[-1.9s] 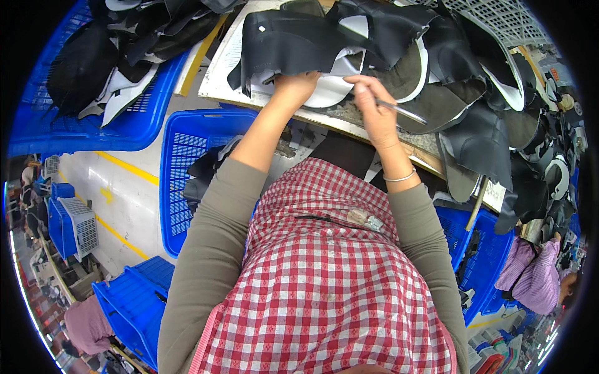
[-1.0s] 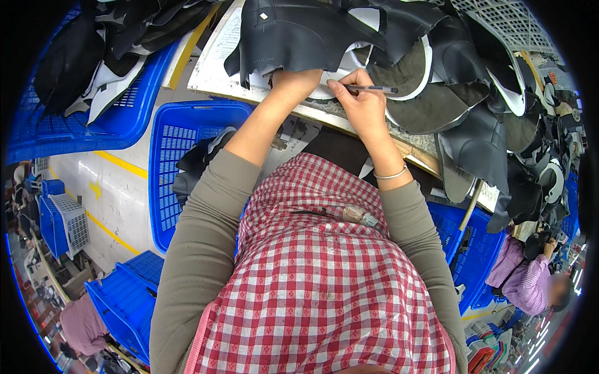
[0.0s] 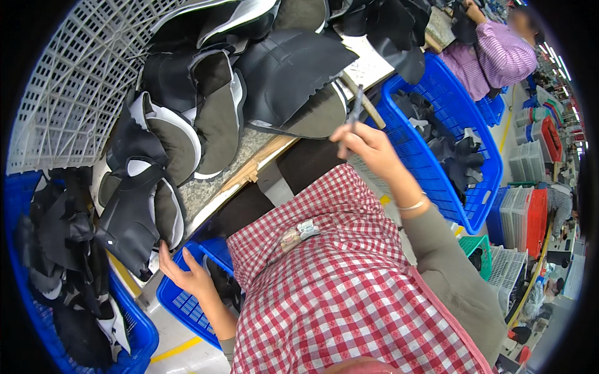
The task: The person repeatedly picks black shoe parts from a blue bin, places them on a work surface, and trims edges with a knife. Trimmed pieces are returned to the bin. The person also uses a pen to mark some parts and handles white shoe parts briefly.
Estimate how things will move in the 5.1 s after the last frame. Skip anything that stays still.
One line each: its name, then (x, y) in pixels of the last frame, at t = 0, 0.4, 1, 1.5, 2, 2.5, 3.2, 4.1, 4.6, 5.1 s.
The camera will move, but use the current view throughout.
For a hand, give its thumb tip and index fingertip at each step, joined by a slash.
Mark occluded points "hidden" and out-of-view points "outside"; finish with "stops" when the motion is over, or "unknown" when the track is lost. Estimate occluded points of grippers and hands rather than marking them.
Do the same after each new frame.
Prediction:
pen: (356, 109) (311, 156) hidden hidden hidden hidden hidden hidden hidden hidden
black shoe upper with olive and white lining: (139, 215) (139, 215) (139, 215) (143, 214) (155, 227) (193, 112) (218, 157) (198, 168) (205, 179) (196, 165)
black shoe upper with olive and white lining: (295, 84) (295, 84) (283, 51) (301, 74) stops
left hand: (183, 247)/(163, 239) (280, 151)/(293, 128) (263, 88)/(268, 73) (115, 191)/(104, 181) (135, 222)/(119, 208) (131, 191)/(102, 165) (219, 207)/(209, 190) (213, 221)/(208, 217) (218, 230)/(217, 212) (207, 215)/(200, 206)
right hand: (340, 142)/(336, 146) (319, 168)/(325, 168) (268, 111)/(269, 102) (286, 126)/(289, 120) (306, 160)/(303, 158) (254, 173)/(233, 153) (273, 189)/(288, 203) (248, 180)/(215, 166) (253, 181)/(242, 181) (242, 182)/(229, 163)

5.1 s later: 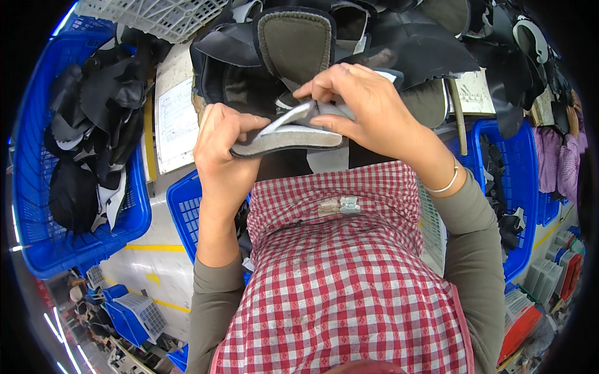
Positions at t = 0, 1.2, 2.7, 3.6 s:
black shoe upper with olive and white lining: (279, 82) (275, 115) (254, 90) (244, 93)
left hand: (262, 137)/(262, 124) (275, 173)/(277, 150) (256, 143)/(277, 128) (266, 163)/(259, 153)
right hand: (317, 123)/(315, 97) (316, 143)/(310, 137) (309, 85)/(291, 93) (330, 64)/(311, 75)

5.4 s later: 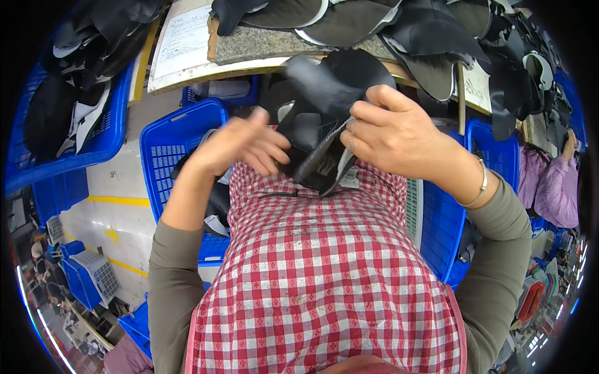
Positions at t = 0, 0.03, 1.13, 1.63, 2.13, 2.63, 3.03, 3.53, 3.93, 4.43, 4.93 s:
black shoe upper with olive and white lining: (326, 114) (321, 117) (335, 107) (352, 116) (350, 118) (348, 117) (352, 125) (329, 138) (337, 144) (334, 144) (337, 140)
left hand: (257, 114)/(274, 146) (268, 120)/(285, 151) (328, 135)/(330, 130) (337, 137)/(347, 134) (339, 138)/(349, 132) (336, 135)/(342, 132) (339, 132)/(339, 130) (317, 96)/(314, 102) (332, 118)/(340, 116) (325, 116)/(334, 117) (321, 128)/(319, 99)
right hand: (366, 147)/(367, 138) (365, 147)/(366, 139) (349, 142)/(351, 139) (351, 143)/(362, 144) (350, 139)/(357, 144) (345, 139)/(353, 144) (389, 124)/(387, 115) (349, 136)/(361, 136) (353, 150)/(350, 139) (340, 143)/(341, 135) (343, 138)/(346, 131)

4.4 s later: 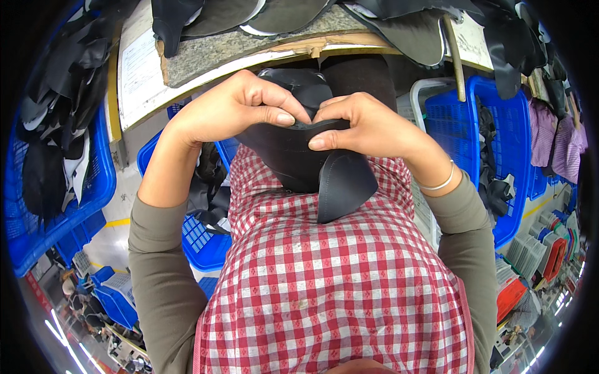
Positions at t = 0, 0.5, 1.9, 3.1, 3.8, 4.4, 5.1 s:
black shoe upper with olive and white lining: (307, 150) (312, 141) (313, 143) (231, 176) (295, 109) (268, 121) (275, 104)
left hand: (288, 123)/(301, 119) (291, 133)/(282, 101) (296, 112)/(291, 107) (200, 70)/(222, 92) (298, 133)/(306, 114) (244, 183)/(219, 121) (223, 85)/(213, 87)
right hand: (313, 148)/(316, 134) (319, 137)/(324, 126) (309, 131)/(316, 116) (302, 165)/(278, 134) (351, 135)/(344, 111) (332, 116)/(336, 94) (342, 111)/(347, 98)

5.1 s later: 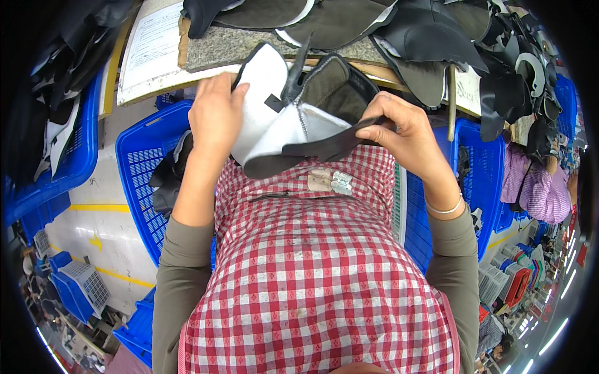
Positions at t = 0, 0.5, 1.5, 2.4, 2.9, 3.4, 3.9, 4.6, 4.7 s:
black shoe upper with olive and white lining: (295, 114) (316, 109) (342, 141) (340, 124) (345, 125) (342, 155) (334, 134) (338, 144) (335, 145)
left hand: (243, 83)/(232, 82) (303, 126)/(319, 106) (356, 167)/(348, 158) (338, 104)/(340, 80) (335, 108)/(344, 102) (312, 143)/(327, 137) (312, 176)/(327, 167) (312, 127)/(307, 106) (310, 124)/(305, 106)
right hand: (358, 134)/(366, 124) (375, 150)/(379, 130) (386, 174)/(395, 161) (350, 149)/(355, 143) (327, 133)/(330, 128) (336, 147)/(329, 141) (341, 146)/(331, 136) (326, 161)/(318, 137) (326, 159)/(319, 138)

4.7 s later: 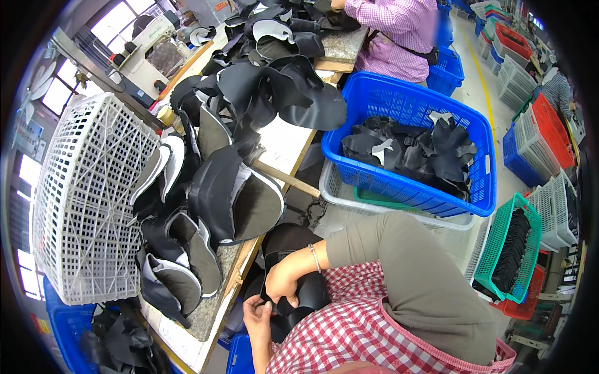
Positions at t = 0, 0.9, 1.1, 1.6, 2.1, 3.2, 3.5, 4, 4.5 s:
left hand: (270, 302)/(260, 296) (273, 298)/(278, 301) (271, 296)/(277, 300) (275, 286)/(278, 288) (270, 289)/(273, 290) (280, 302)/(281, 296) (282, 302)/(281, 295) (282, 303)/(283, 296) (284, 304)/(282, 300)
right hand: (299, 304)/(285, 298) (295, 301)/(287, 299) (296, 301)/(286, 301) (295, 302)/(284, 301) (281, 296)/(283, 293) (292, 295)/(283, 287) (291, 294)/(283, 284) (291, 293)/(284, 283) (295, 286)/(285, 268)

